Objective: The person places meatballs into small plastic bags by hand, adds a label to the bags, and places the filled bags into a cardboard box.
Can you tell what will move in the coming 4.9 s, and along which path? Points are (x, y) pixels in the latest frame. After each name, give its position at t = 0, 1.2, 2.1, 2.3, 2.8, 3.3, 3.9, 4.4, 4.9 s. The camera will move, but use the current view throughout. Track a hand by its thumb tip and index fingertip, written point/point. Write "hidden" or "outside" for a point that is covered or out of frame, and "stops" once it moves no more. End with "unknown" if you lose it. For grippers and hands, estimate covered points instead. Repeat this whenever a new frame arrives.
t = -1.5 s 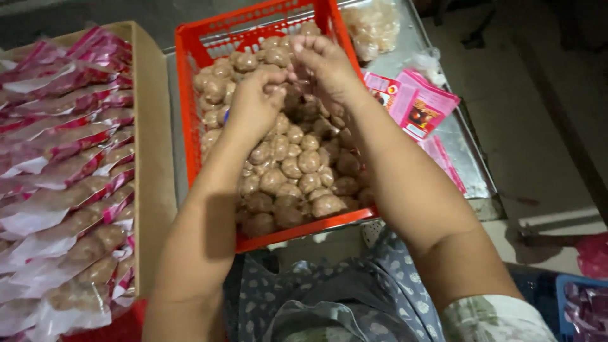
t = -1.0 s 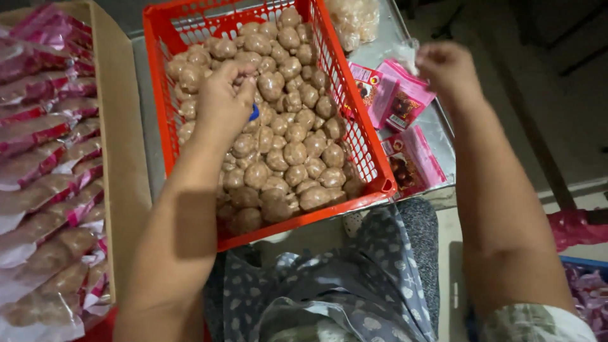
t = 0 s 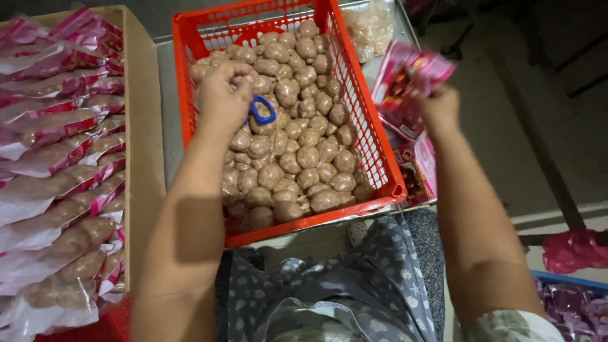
pink printed plastic bag: (410, 78) (271, 44) (254, 68) (256, 66) (264, 52) (284, 35) (285, 34) (259, 64) (298, 47)
pink printed plastic bag: hidden hidden hidden hidden (220, 71) (191, 52) (202, 46) (228, 45) (228, 45)
left hand: (249, 80)/(253, 73) (269, 68)/(246, 51) (244, 54)/(254, 54) (239, 55)/(251, 50) (220, 59)/(228, 39) (207, 62)/(185, 36) (215, 53)/(197, 28) (245, 60)/(249, 63) (187, 53)/(182, 45)
right hand: (413, 94)/(413, 91) (271, 57)/(286, 49) (261, 73)/(261, 69) (270, 66)/(267, 69) (285, 59)/(291, 56) (295, 42)/(305, 43) (281, 58)/(297, 56) (256, 87)/(279, 81) (324, 36)/(313, 21)

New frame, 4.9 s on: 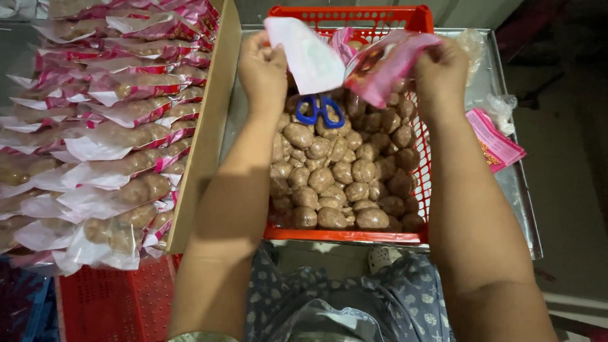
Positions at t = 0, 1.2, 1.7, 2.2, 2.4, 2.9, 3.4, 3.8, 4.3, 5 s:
pink printed plastic bag: (389, 65) (400, 82) (407, 86) (398, 91) (397, 92) (383, 88) (380, 95) (370, 61) (365, 78) (348, 51)
string of brown meatballs: hidden (363, 176) (369, 131) (361, 100) (359, 88) (353, 128) (362, 109) (354, 119) (351, 93) (343, 65)
left hand: (280, 48)/(278, 40) (361, 177)/(372, 165) (381, 135)/(375, 133) (369, 116)/(375, 74) (366, 95)/(369, 79) (377, 104)/(379, 118) (364, 123)/(373, 97) (361, 91)/(365, 90) (352, 107)/(362, 84) (346, 73)/(333, 27)
right hand: (417, 59)/(411, 42) (420, 50)/(439, 62) (418, 56)/(415, 64) (398, 61)/(400, 53) (395, 61)/(396, 54) (371, 79)/(366, 76) (370, 70)/(367, 67) (355, 73)/(349, 73) (362, 65)/(357, 74) (371, 57)/(366, 60)

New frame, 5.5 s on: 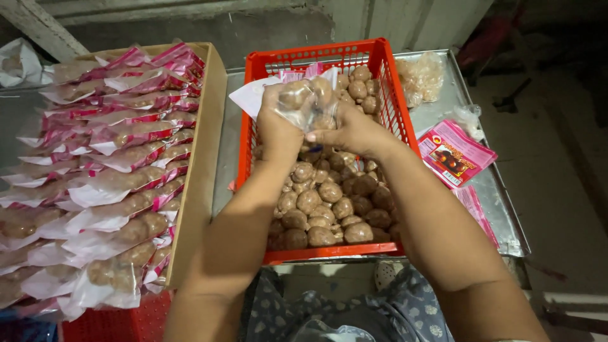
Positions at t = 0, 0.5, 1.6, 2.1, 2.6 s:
pink printed plastic bag: (310, 101) (313, 101) (341, 78) (342, 80) (336, 87)
string of brown meatballs: (310, 101) (313, 101) (344, 93) (345, 88) (339, 92)
left hand: (321, 100)/(298, 91) (306, 116)/(302, 96) (317, 71)/(318, 78) (321, 83)/(316, 86) (327, 76)/(298, 66)
right hand: (308, 138)/(313, 120) (311, 119)/(316, 107) (359, 70)/(336, 71) (365, 63)/(335, 74) (329, 100)/(331, 79)

